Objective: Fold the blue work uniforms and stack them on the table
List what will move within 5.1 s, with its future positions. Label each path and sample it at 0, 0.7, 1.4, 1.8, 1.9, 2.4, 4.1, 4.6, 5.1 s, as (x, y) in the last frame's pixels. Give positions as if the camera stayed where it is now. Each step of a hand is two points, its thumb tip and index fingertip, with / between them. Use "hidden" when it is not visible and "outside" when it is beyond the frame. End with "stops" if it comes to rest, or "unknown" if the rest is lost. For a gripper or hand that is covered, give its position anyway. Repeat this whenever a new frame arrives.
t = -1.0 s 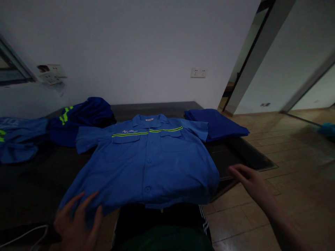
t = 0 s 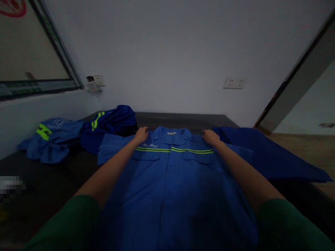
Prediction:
light blue short-sleeved work shirt with reflective stripes: (170, 176) (169, 167) (172, 160) (172, 168) (172, 169) (170, 169) (166, 181) (171, 185) (172, 185)
left hand: (147, 132)/(148, 129) (153, 128)/(151, 126) (152, 132)/(153, 127) (146, 157)/(149, 149) (142, 169)/(147, 160) (81, 225)/(84, 226) outside/(66, 240) outside outside

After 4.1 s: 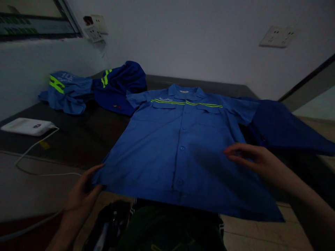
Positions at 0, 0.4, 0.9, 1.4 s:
light blue short-sleeved work shirt with reflective stripes: (182, 135) (186, 139) (187, 139) (187, 142)
left hand: (103, 180)/(104, 165) (98, 181)/(102, 172) (101, 180)/(98, 176) (91, 172)/(80, 176)
right hand: (227, 156)/(222, 155) (262, 211)/(267, 192) (267, 206)/(270, 192) (283, 190)/(281, 180)

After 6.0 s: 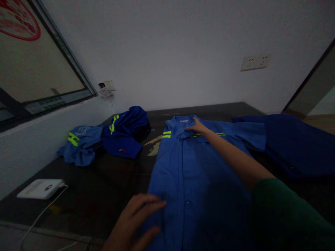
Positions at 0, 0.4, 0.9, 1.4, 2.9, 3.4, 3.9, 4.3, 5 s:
light blue short-sleeved work shirt with reflective stripes: (194, 174) (189, 170) (189, 159) (190, 162) (196, 160) (194, 161) (184, 158) (189, 169) (192, 162)
left hand: (158, 225)/(165, 204) (162, 126)/(164, 122) (168, 117)/(169, 120) (168, 124)/(166, 123) unknown
right hand: (186, 129)/(191, 119) (187, 137)/(187, 131) (191, 133)/(186, 133) (201, 148)/(190, 147) (166, 122)/(169, 122) (166, 121)/(168, 120) (172, 126)/(171, 125) (186, 144)/(181, 141) (190, 139)/(185, 140)

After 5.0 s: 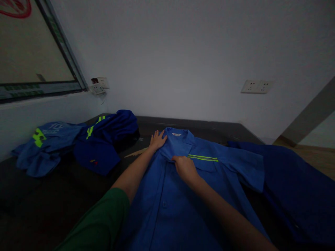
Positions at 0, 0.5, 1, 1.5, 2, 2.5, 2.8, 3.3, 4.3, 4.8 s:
light blue short-sleeved work shirt with reflective stripes: (177, 188) (174, 192) (173, 192) (173, 193) (172, 194) (172, 193) (173, 193) (172, 193) (176, 204) (177, 200)
left hand: (165, 135)/(163, 131) (156, 151)/(162, 146) (158, 156)/(164, 153) (160, 155)/(163, 154) (163, 153)/(163, 156) (166, 157)/(165, 149) (165, 157)/(163, 147) (160, 152)/(160, 145) (165, 153)/(163, 145) (164, 152)/(161, 145)
right hand: (178, 162)/(172, 161) (165, 157)/(162, 156) (163, 156)/(164, 156) (166, 155)/(165, 155) (165, 169)/(166, 165) (168, 163)/(166, 164) (165, 158)/(163, 155) (163, 173)/(162, 163) stops

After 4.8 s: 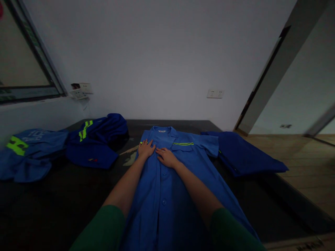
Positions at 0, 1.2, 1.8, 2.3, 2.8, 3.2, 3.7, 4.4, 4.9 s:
light blue short-sleeved work shirt with reflective stripes: (169, 178) (176, 181) (177, 179) (166, 177) (161, 177) (160, 178) (160, 177) (160, 172) (161, 174)
left hand: (155, 145)/(151, 141) (210, 155)/(215, 144) (201, 137)/(202, 133) (157, 142)/(160, 132) (150, 137)/(154, 127) (146, 149)/(150, 140) (148, 149)/(153, 147) (150, 149)/(153, 146) (158, 156)/(158, 155)

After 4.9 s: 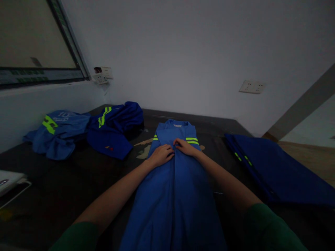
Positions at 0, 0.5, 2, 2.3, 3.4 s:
light blue short-sleeved work shirt with reflective stripes: (174, 174) (174, 172) (175, 169) (176, 170) (174, 182)
left hand: (173, 155)/(174, 154) (178, 157)/(179, 150) (178, 157)/(181, 153) (176, 157)/(179, 154) outside
right hand: (177, 147)/(173, 145) (182, 142)/(178, 139) (179, 137)/(177, 132) (176, 140)/(176, 139) (173, 142)/(176, 144)

